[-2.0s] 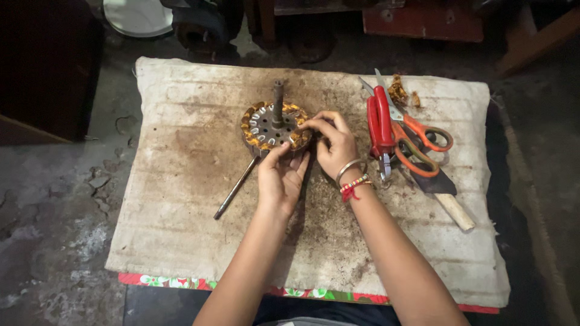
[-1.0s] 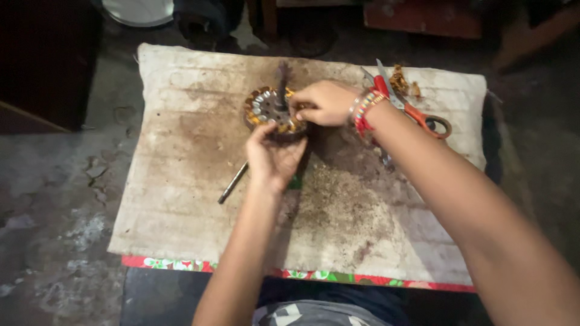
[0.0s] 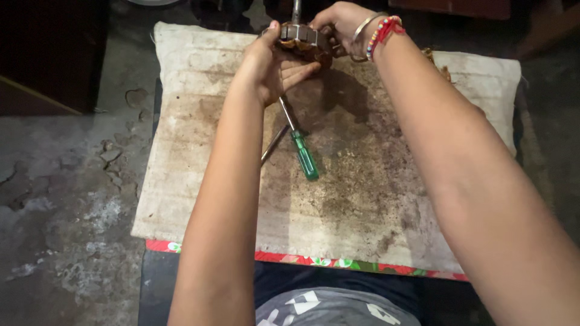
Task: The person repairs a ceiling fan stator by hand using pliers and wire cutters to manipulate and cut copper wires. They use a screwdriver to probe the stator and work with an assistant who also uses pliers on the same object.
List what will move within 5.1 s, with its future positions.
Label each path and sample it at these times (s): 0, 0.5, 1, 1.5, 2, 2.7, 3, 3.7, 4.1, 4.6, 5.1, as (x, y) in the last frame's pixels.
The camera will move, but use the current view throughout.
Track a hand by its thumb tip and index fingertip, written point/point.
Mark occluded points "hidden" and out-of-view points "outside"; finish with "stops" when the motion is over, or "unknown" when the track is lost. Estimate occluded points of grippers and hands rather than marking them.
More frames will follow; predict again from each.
round ceiling fan stator with copper windings and shaft: (296, 40) (298, 47) (282, 83) (280, 84) (290, 40) (306, 30) (325, 34) (328, 39) (328, 41) (321, 39) (306, 44)
left hand: (273, 22)/(304, 45) (274, 30)/(301, 49) (254, 86)/(279, 90) (251, 86)/(278, 92) (288, 63)/(301, 53) (281, 97)/(275, 80) (280, 97)/(273, 81) (279, 95)/(274, 81) (278, 95)/(274, 82) (276, 94)/(272, 74) (279, 101)/(300, 64)
right hand: (313, 25)/(317, 35) (312, 32)/(308, 43) (296, 90)/(289, 86) (304, 113)/(290, 85) (313, 64)/(317, 33) (328, 37)/(336, 17) (347, 47)/(356, 26) (349, 51)/(358, 30) (349, 49)/(371, 45) (334, 52)/(353, 29) (315, 67)/(332, 36)

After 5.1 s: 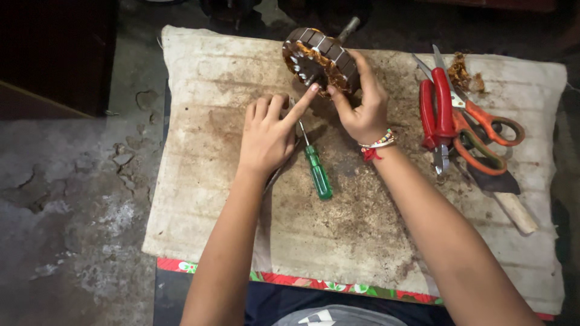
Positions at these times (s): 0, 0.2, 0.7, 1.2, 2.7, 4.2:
round ceiling fan stator with copper windings and shaft: (320, 62) (318, 63) (313, 71) (319, 74) (307, 119) (317, 117)
left hand: (290, 125)/(313, 87) (291, 127)/(312, 86) (292, 127)/(312, 86) (292, 134)/(315, 94) (272, 144)/(287, 112) (305, 91)/(281, 100)
right hand: (330, 86)/(350, 51) (330, 89)/(348, 54) (325, 96)/(339, 60) (334, 100)/(337, 65) (327, 144)/(324, 134) (336, 141)/(332, 130)

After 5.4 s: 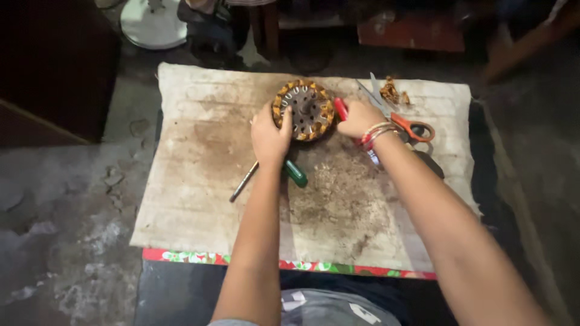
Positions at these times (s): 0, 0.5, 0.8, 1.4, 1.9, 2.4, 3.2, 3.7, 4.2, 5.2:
round ceiling fan stator with copper windings and shaft: (304, 110) (309, 107) (309, 103) (303, 95) stops
red-handled cutting pliers: (349, 122) (367, 67) (337, 58) (370, 66) (356, 84) (337, 81) (335, 85) (323, 82) (331, 94) (334, 95)
left hand: (289, 110)/(274, 104) (291, 92)/(279, 99) (298, 81)/(289, 77) (259, 78)/(259, 79) (273, 74)/(241, 55) (287, 96)/(269, 87) stops
right hand: (344, 127)/(344, 112) (366, 66)/(355, 19) (334, 65)/(334, 6) (375, 61)/(382, 11) (367, 56)/(368, 33) (338, 62)/(344, 32) (338, 76)/(353, 40) (323, 82)/(326, 44) (334, 85)/(348, 73) (371, 48)/(364, 68)

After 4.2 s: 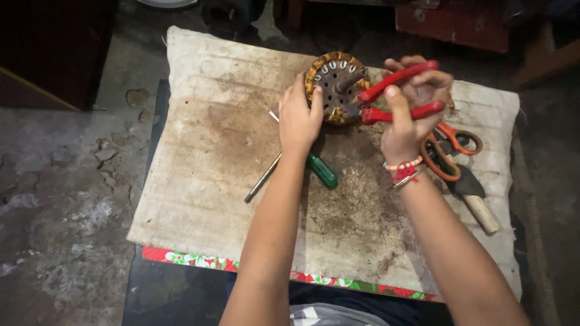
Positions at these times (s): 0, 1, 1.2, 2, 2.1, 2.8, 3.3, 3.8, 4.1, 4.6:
red-handled cutting pliers: (388, 100) (386, 99) (429, 98) (411, 115) (411, 117) (386, 108) (368, 113) (386, 117) (395, 100) (393, 99)
right hand: (394, 90)/(416, 77) (450, 50)/(432, 72) (511, 49)/(475, 75) (409, 120)/(408, 102) (412, 122)/(407, 93) (381, 128)/(383, 67) (363, 130)/(360, 80) (403, 120)/(405, 78) (402, 115)/(412, 56) (393, 111)/(417, 52)

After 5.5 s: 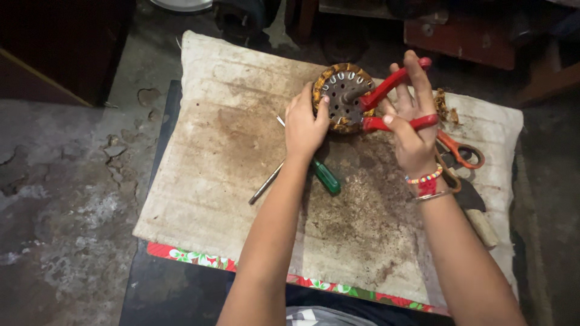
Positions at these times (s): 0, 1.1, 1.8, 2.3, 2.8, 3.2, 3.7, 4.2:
red-handled cutting pliers: (388, 106) (392, 105) (396, 102) (393, 101) (400, 107) (394, 113) (397, 108) (389, 127)
right hand: (390, 122)/(411, 65) (399, 119)/(416, 61) (403, 100)/(430, 65) (438, 57)/(427, 73) (428, 88)/(445, 67) (448, 90)/(446, 85) (463, 68)/(442, 90) (443, 101)/(424, 110)

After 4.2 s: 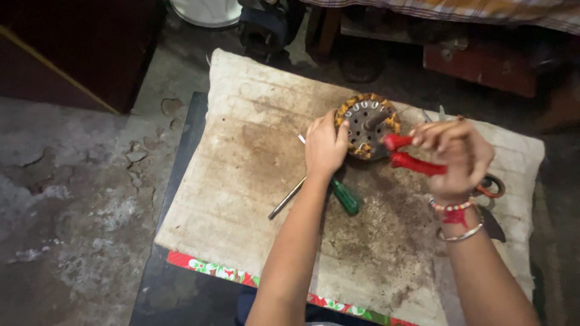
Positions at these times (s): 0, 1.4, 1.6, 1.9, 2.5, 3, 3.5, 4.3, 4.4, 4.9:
red-handled cutting pliers: (411, 154) (421, 163) (414, 163) (416, 165) (407, 141) (402, 168) (423, 174) (419, 159) (416, 168) (445, 147)
right hand: (465, 132)/(446, 139) (478, 204)/(462, 171) (422, 191)/(422, 139) (434, 187)/(428, 155) (420, 155)/(418, 139) (416, 186)/(410, 174) (422, 193)/(424, 181) (407, 152)/(425, 122) (411, 157)/(434, 139) (445, 142)/(467, 95)

